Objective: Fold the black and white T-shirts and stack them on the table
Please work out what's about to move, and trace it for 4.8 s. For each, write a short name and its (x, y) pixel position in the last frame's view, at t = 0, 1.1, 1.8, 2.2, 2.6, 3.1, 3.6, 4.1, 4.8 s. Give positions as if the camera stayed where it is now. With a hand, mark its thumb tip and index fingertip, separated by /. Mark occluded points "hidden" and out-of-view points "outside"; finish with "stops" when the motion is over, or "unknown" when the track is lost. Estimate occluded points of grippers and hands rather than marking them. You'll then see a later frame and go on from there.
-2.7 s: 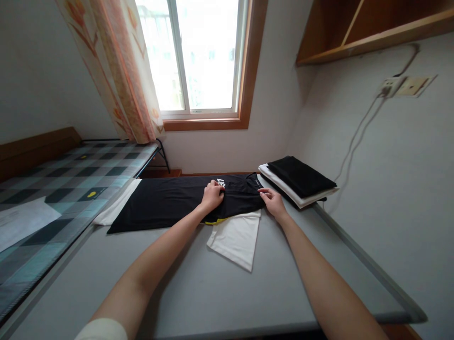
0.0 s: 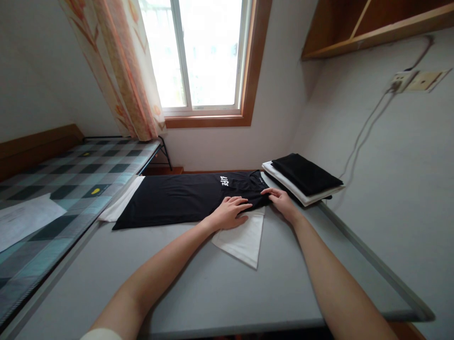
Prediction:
left hand: (248, 218)/(255, 206) (250, 224)/(256, 211) (229, 200)/(226, 192) (225, 198)/(227, 191) (226, 197)/(228, 190) (227, 198)/(233, 193) (243, 208)/(249, 203) (245, 218)/(248, 203) (161, 201)/(163, 191)
right hand: (269, 198)/(262, 195) (265, 202)/(267, 206) (268, 204)/(269, 206) (268, 205)/(270, 207) (265, 200)/(262, 199) (246, 202)/(242, 195) (242, 206)/(242, 195) (241, 207)/(243, 195) (244, 199)/(245, 187)

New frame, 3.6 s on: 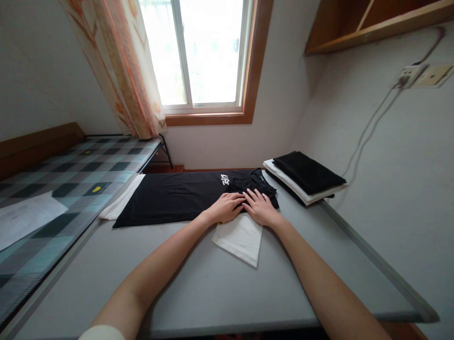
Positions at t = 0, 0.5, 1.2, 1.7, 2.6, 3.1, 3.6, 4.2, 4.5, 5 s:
black T-shirt with white and yellow print: (195, 196) (195, 196) (199, 195) (198, 197) (193, 208) (194, 208) (193, 209) (197, 193) stops
left hand: (244, 207)/(249, 202) (246, 217)/(249, 201) (161, 199)/(164, 189) (161, 204)/(163, 192) (136, 234)/(135, 230) unknown
right hand: (243, 204)/(243, 193) (242, 205)/(244, 193) (244, 197)/(246, 185) (245, 203)/(245, 190) (263, 218)/(257, 208) (282, 227)/(278, 223) (284, 223)/(280, 222) (265, 185)/(263, 183) (265, 188)/(265, 185) (268, 188)/(266, 189)

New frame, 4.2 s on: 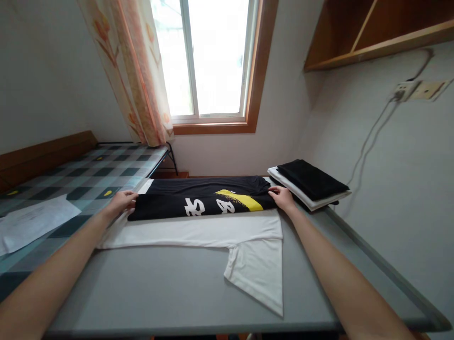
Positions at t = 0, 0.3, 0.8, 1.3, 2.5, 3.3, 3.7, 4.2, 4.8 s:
black T-shirt with white and yellow print: (204, 198) (204, 199) (206, 198) (207, 198) (209, 197) (202, 214) stops
white T-shirt: (213, 231) (213, 231) (213, 231) (213, 231) (213, 231) (200, 273) stops
right hand: (270, 191)/(268, 190) (270, 194)/(270, 192) (273, 195)/(271, 195) (275, 195)/(275, 194) (282, 205)/(278, 204) (301, 244)/(297, 245) (275, 221)/(274, 222) (271, 205)/(270, 206) (253, 195)/(254, 187)

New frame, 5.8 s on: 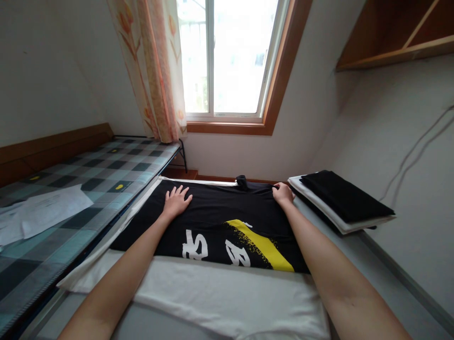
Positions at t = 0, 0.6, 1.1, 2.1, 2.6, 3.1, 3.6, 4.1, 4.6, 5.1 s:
right hand: (273, 188)/(272, 186) (256, 184)/(256, 184) (258, 178)/(254, 172) (244, 198)/(244, 198) (261, 184)/(259, 173) (278, 198)/(281, 193) (278, 202)/(273, 195) (278, 203)/(276, 196) (275, 202)/(270, 196) (281, 199)/(275, 193)

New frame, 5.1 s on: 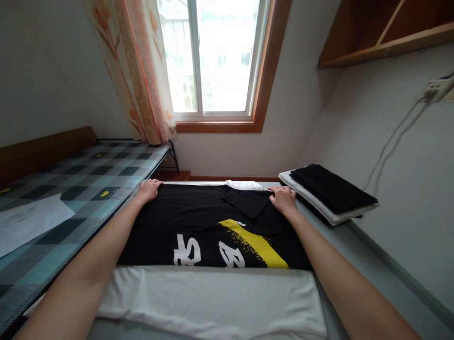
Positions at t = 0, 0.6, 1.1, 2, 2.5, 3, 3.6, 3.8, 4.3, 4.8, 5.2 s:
black T-shirt with white and yellow print: (209, 224) (210, 224) (208, 225) (209, 236) stops
left hand: (157, 188)/(164, 185) (154, 188)/(158, 185) (143, 188)/(144, 190) (194, 235)/(200, 226) (216, 224)/(219, 224) (224, 234)/(226, 231) (197, 234)/(208, 229) (156, 229)/(173, 218) (142, 241)/(147, 232) (165, 213)/(165, 206) (153, 209)/(147, 212)
right hand: (272, 195)/(267, 190) (271, 194)/(267, 195) (276, 195)/(275, 194) (292, 217)/(285, 213) (294, 221)/(285, 214) (294, 225)/(285, 217) (301, 231)/(293, 231) (298, 220)/(289, 217) (272, 225)/(267, 212) (279, 209)/(277, 210) (286, 207)/(285, 208)

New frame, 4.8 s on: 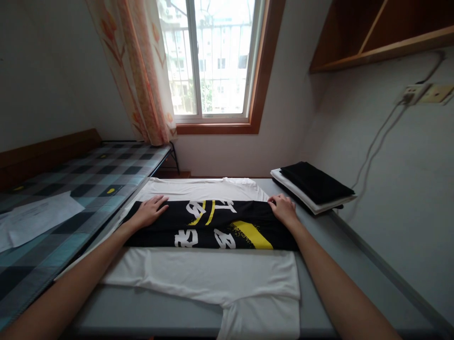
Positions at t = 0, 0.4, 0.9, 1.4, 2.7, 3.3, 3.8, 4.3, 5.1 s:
black T-shirt with white and yellow print: (207, 225) (207, 225) (208, 224) (210, 209) (208, 210) (208, 210) (209, 209) stops
left hand: (167, 205)/(167, 200) (156, 202)/(151, 205) (154, 200)/(150, 203) (158, 194)/(155, 195) (234, 204)/(232, 207) (237, 206)/(233, 208) (225, 209)/(226, 200) (148, 218)/(157, 210) unknown
right hand: (270, 201)/(268, 202) (276, 200)/(276, 201) (278, 197)/(276, 197) (268, 182)/(268, 181) (275, 194)/(274, 196) (250, 199)/(249, 191) (244, 205)/(246, 195) stops

